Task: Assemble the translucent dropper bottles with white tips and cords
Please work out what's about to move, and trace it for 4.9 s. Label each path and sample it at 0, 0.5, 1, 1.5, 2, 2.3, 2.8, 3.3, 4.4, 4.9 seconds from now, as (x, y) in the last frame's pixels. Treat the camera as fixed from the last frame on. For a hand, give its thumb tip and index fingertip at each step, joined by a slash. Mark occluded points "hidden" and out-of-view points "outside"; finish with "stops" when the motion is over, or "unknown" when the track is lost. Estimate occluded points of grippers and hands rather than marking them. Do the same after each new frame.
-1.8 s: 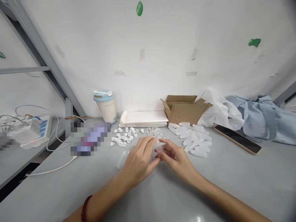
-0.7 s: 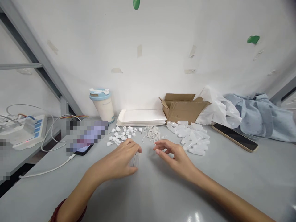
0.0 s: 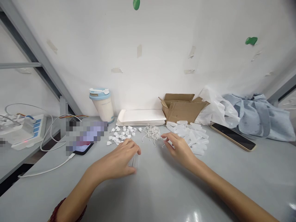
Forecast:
translucent dropper bottle: hidden hidden hidden hidden hidden (191, 129) (157, 149) (157, 149) (158, 155) (155, 153)
thin white cord: hidden (162, 145) (159, 149) (151, 147) (148, 146) (149, 145) (150, 145) (147, 144) (149, 140) (152, 141)
left hand: (132, 168)/(139, 158) (145, 165)/(145, 154) (156, 157)/(157, 152) (150, 151)/(153, 153) (149, 147)/(149, 149) (151, 148)/(151, 149) (154, 148)/(152, 147) (153, 148)/(152, 151) stops
right hand: (166, 141)/(160, 138) (165, 144)/(163, 147) (163, 140)/(162, 144) (171, 133)/(170, 132) (193, 136)/(192, 131) (190, 131)/(190, 127) (158, 155)/(152, 149) (159, 153)/(153, 147) (158, 150)/(153, 147) (154, 156)/(153, 147)

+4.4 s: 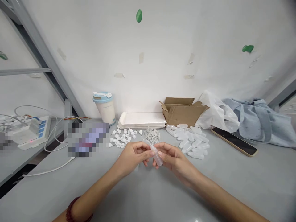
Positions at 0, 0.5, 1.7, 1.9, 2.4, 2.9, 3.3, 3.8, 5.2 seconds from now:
translucent dropper bottle: (157, 157) (155, 156) (148, 156) (143, 157) (141, 162) (143, 162) (142, 163) (142, 162) hidden
thin white cord: (148, 142) (152, 144) hidden hidden hidden (143, 150) stops
left hand: (156, 152)/(154, 154) (155, 150)/(153, 155) (150, 163)/(154, 149) (144, 165)/(149, 149) (142, 171)/(148, 153) (139, 151)/(139, 145) (142, 171)/(148, 158) (146, 173)/(147, 156) (170, 165)/(162, 156)
right hand: (158, 152)/(152, 149) (153, 159)/(153, 150) (156, 154)/(152, 153) (158, 153)/(154, 152) (157, 156)/(152, 155) (154, 163)/(148, 160) (152, 171)/(143, 164) (151, 172)/(143, 165) (192, 143)/(184, 141)

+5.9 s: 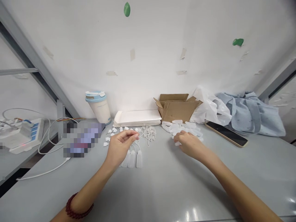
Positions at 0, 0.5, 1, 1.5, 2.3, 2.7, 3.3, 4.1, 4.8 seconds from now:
translucent dropper bottle: (178, 143) (154, 153) (153, 154) (154, 155) (154, 156) (154, 151) (153, 157) (144, 156) (143, 158)
thin white cord: (138, 136) (148, 149) (146, 150) (148, 151) (146, 152) (147, 147) hidden hidden hidden
left hand: (139, 134)/(138, 135) (149, 150)/(151, 151) (151, 152)/(153, 154) (152, 152)/(152, 154) (151, 154)/(151, 157) (147, 148)/(147, 146) (153, 165)/(157, 150) (143, 163)/(148, 148) (142, 169)/(147, 150)
right hand: (184, 144)/(176, 146) (154, 156)/(151, 154) (153, 157)/(151, 152) (152, 159)/(150, 152) (152, 158)/(150, 155) (154, 153)/(152, 150) (151, 150)/(151, 151) (150, 162)/(146, 157) (149, 163)/(144, 157)

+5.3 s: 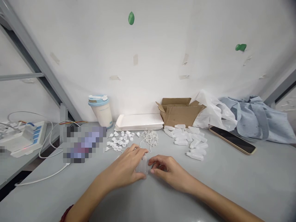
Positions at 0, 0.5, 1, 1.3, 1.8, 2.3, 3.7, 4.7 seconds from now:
left hand: (143, 175)/(149, 156) (141, 147)/(142, 149) (153, 175)/(153, 163) (149, 176)/(149, 165) (148, 178)/(147, 166) (152, 176)/(148, 165) (145, 152)/(144, 155) (151, 156)/(152, 155)
right hand: (151, 170)/(147, 166) (152, 168)/(149, 166) (156, 161)/(152, 166) (156, 165)/(150, 170) (156, 163)/(150, 167) (157, 154)/(153, 146) (161, 147)/(159, 136) (180, 141)/(178, 142)

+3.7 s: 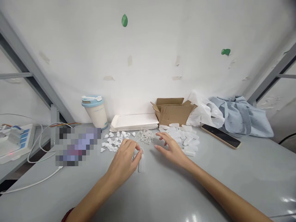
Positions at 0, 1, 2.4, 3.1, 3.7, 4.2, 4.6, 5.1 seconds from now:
translucent dropper bottle: hidden (174, 139) (155, 159) (155, 157) (150, 156) (153, 156) (153, 152) (155, 149)
thin white cord: (140, 151) (144, 155) (146, 155) (147, 152) (148, 147) (151, 148) (151, 144) (151, 139)
left hand: (141, 150)/(140, 154) (147, 154)/(147, 154) (153, 160)/(150, 160) (149, 154)/(151, 156) (150, 154)/(149, 160) (148, 157)/(151, 158) (147, 157)/(152, 154) (146, 156)/(150, 152)
right hand: (156, 145)/(154, 135) (174, 139)/(172, 140) (156, 162)/(154, 161) (153, 161)/(152, 159) (153, 161)/(149, 152) (152, 155)/(150, 155) (154, 154)/(150, 152) (151, 149)/(152, 148)

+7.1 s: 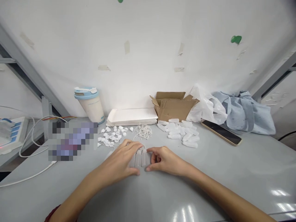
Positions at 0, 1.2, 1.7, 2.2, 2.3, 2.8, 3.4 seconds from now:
translucent dropper bottle: hidden hidden hidden hidden (172, 136) (172, 138) (164, 143)
left hand: (139, 172)/(145, 148) (142, 171)/(143, 153) (142, 173)/(143, 151) (136, 146)/(139, 146) (132, 141)/(136, 143) (144, 137)/(147, 138) (139, 135)/(134, 137)
right hand: (145, 171)/(144, 153) (146, 171)/(142, 156) (146, 170)/(143, 155) (164, 139)/(161, 135) (174, 134)/(169, 132) (182, 141)/(174, 140) (172, 147)/(168, 148)

